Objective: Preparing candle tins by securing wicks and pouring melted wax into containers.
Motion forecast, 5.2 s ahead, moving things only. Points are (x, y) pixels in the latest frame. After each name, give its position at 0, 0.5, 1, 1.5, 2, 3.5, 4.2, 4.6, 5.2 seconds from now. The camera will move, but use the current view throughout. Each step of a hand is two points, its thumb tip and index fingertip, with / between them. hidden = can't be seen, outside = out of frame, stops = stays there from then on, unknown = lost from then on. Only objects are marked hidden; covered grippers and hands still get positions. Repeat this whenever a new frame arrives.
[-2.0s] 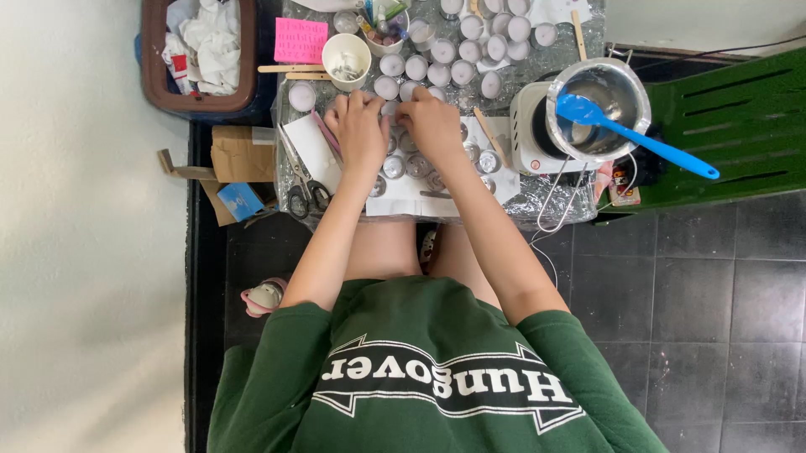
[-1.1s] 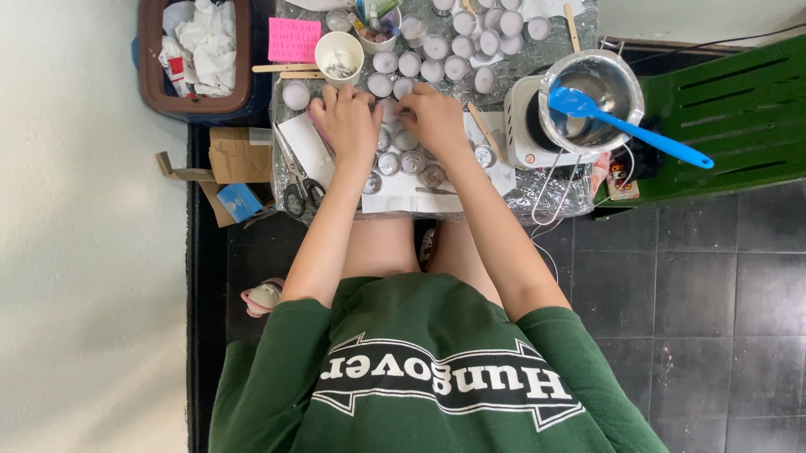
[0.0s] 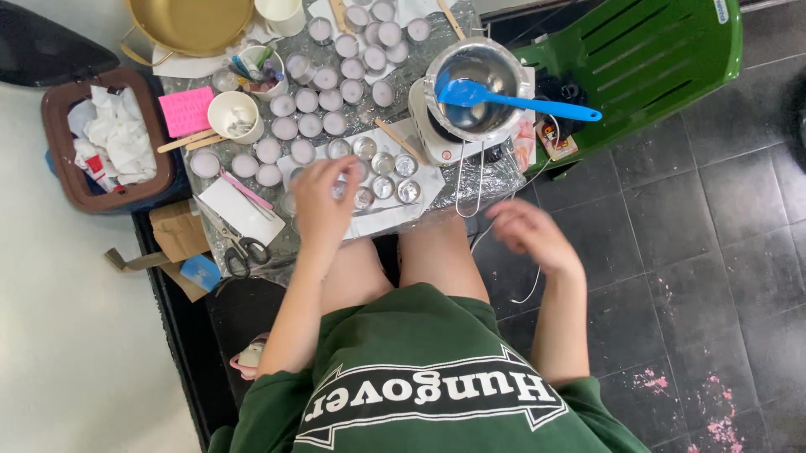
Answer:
steel melting pot with wire handle: (476, 89) (476, 88) (474, 86) (472, 88) (470, 88) (474, 99) (432, 123) (328, 153) (332, 169)
blue silicone spatula: (516, 102) (531, 100) (517, 117) (511, 108) (521, 113) (523, 153) (519, 122) (406, 142) (396, 178)
left hand: (359, 172)/(355, 162) (450, 190)/(469, 185) (451, 191)/(469, 186) (453, 193)/(472, 188) (458, 180)/(471, 174) (457, 175)/(460, 174) (416, 191)/(416, 193) (329, 227)/(330, 229) (336, 239)/(337, 241)
right hand: (506, 225)/(493, 213) (548, 122)/(549, 107) (533, 124)/(535, 117) (528, 100)/(529, 99) (540, 120)/(544, 106) (538, 190)/(543, 175) (547, 121)/(549, 110) (428, 144)/(425, 132) (438, 176)/(430, 166)

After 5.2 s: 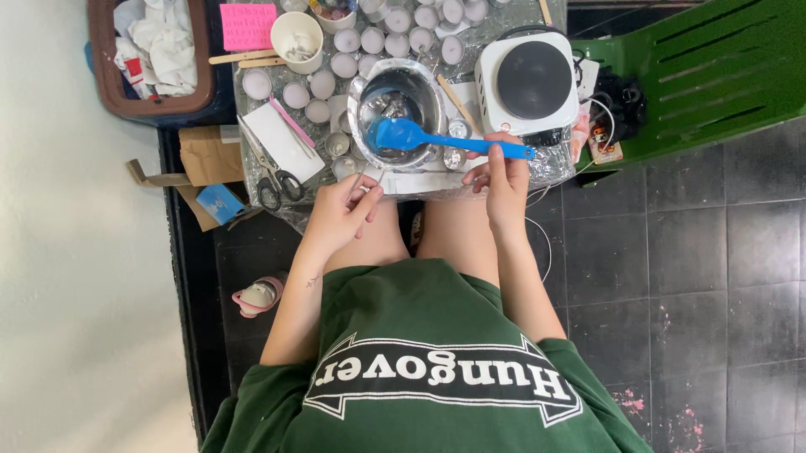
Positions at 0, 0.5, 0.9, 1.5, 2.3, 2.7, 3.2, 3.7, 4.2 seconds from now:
steel melting pot with wire handle: (397, 115) (385, 116) (369, 114) (360, 111) (370, 115) (377, 115) (388, 119) (377, 116) (369, 112)
blue silicone spatula: (451, 142) (457, 141) (480, 143) (483, 165) (484, 158) (477, 145) (447, 135) (460, 141) (487, 160)
left hand: (379, 191)/(378, 194) (372, 192)/(371, 195) (364, 187)/(362, 191) (356, 185)/(356, 190) (360, 187)/(358, 191) (366, 188)/(364, 191) (374, 190)/(371, 194) (367, 189)/(366, 191) (361, 186)/(360, 188)
right hand: (497, 148)/(489, 137) (510, 153)/(500, 142) (532, 160)/(523, 147) (516, 185)/(518, 171) (534, 175)/(527, 164) (518, 163)/(518, 149) (492, 136)/(484, 127) (513, 154)/(503, 143) (533, 178)/(529, 165)

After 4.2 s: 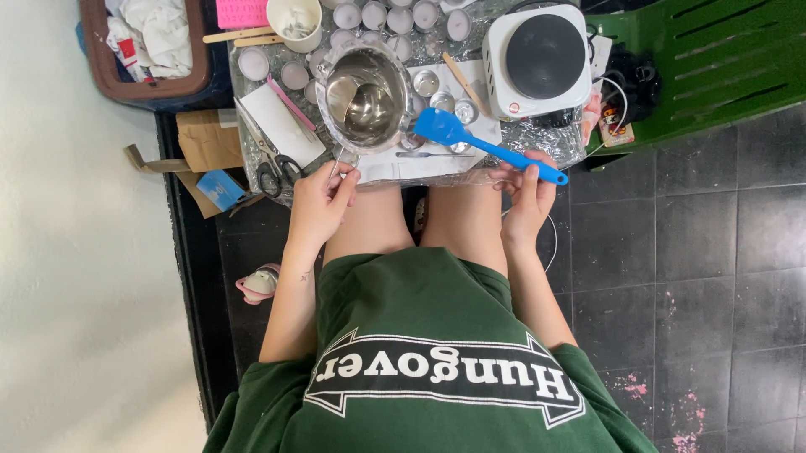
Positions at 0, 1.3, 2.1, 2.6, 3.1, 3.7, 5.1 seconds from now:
steel melting pot with wire handle: (364, 97) (374, 104) (367, 105) (364, 103) (367, 103) (369, 102) (359, 68)
blue silicone spatula: (487, 147) (445, 120) (461, 129) (485, 147) (480, 160) (481, 127) (458, 112)
left hand: (357, 176)/(356, 177) (361, 180)/(359, 183) (356, 180)/(353, 182) (354, 178)/(351, 181) (356, 178)/(351, 181) (356, 178)/(352, 180) (355, 147)/(354, 150)
right hand: (535, 167)/(531, 153) (470, 140)/(469, 123) (516, 139)/(504, 131) (533, 161)/(527, 150) (505, 183)/(508, 169) (533, 147)/(529, 133) (510, 130)/(500, 118)

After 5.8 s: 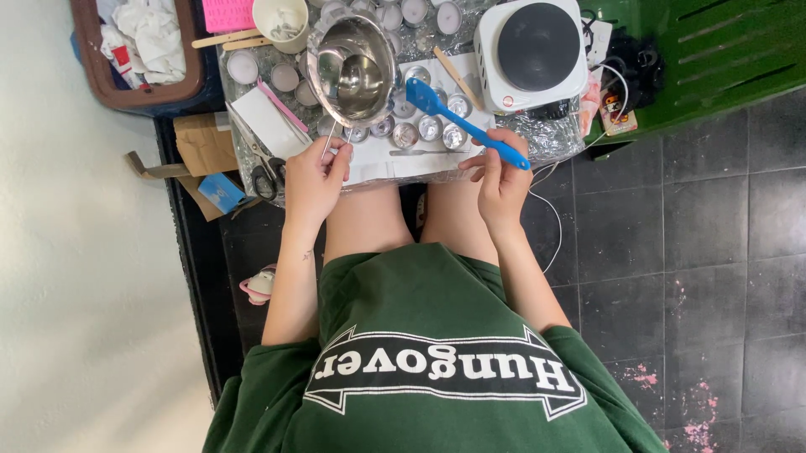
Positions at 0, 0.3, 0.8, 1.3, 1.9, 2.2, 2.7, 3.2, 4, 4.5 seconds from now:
blue silicone spatula: (465, 123) (471, 115) (440, 95) (419, 106) (472, 116) (472, 121) (454, 107) (430, 91) (445, 92) (445, 93)
right hand: (492, 147)/(492, 130) (502, 139)/(503, 121) (473, 111)/(470, 93) (473, 117)/(461, 109) (510, 141)/(510, 123) (505, 147)/(506, 130) (485, 129)/(487, 111) (449, 105)/(450, 86) (468, 107)/(466, 92) (468, 108)/(466, 92)

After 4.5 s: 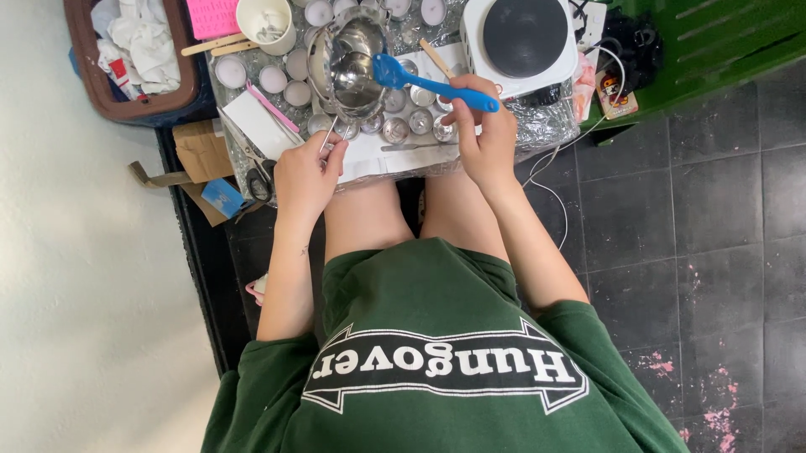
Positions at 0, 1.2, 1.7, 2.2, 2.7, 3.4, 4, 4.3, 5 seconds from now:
steel melting pot with wire handle: (351, 64) (357, 63) (357, 63) (351, 60) (348, 56) (331, 73) (357, 103) (360, 107) (358, 100)
blue silicone spatula: (433, 86) (439, 83) (440, 83) (470, 88) (460, 106) (468, 101) (453, 105) (438, 111) (453, 118)
left hand: (347, 143)/(341, 146) (350, 143)/(343, 147) (350, 143)/(343, 146) (345, 139)/(343, 142) (344, 139)/(343, 142) (331, 157)/(337, 159) (342, 184)/(342, 184) (344, 184)/(341, 186) (347, 177)/(343, 178)
right hand: (457, 100)/(454, 83) (462, 97)/(461, 80) (464, 96)/(463, 78) (502, 106)/(504, 90) (503, 121)/(496, 108) (530, 126)/(521, 110) (487, 117)/(485, 99) (479, 106)/(472, 95) (501, 127)/(493, 113)

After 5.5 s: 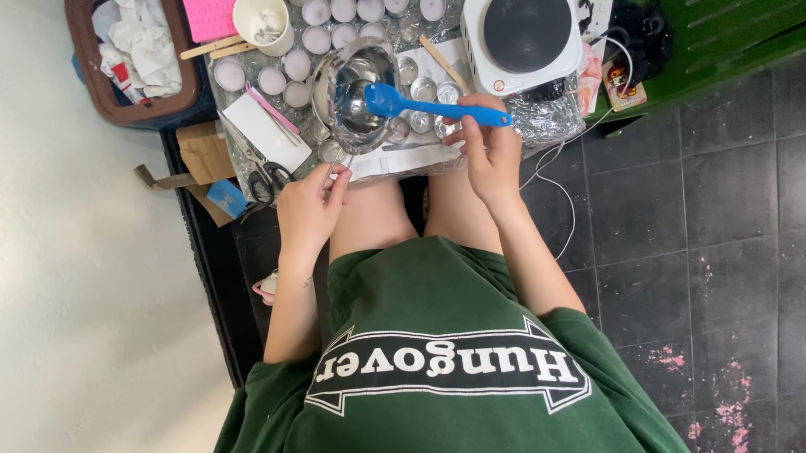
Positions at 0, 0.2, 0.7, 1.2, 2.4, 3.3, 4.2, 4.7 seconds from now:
steel melting pot with wire handle: (356, 96) (358, 98) (357, 99) (358, 99) (361, 102) (360, 100) (345, 53) (349, 57)
blue silicone spatula: (436, 108) (444, 111) (452, 104) (448, 105) (446, 105) (448, 112) (458, 65) (452, 71)
left hand: (347, 175)/(343, 175) (349, 175)/(345, 175) (349, 176)/(345, 177) (350, 176)/(346, 177) (350, 177)/(346, 177) (348, 176)/(344, 175) (338, 136)/(337, 137) (341, 135)/(339, 138)
right hand: (467, 118)/(464, 100) (475, 120)/(472, 101) (487, 114)/(484, 97) (481, 115)/(478, 96) (478, 116)/(477, 99) (477, 121)/(475, 102) (509, 77)/(503, 62) (498, 82)/(495, 67)

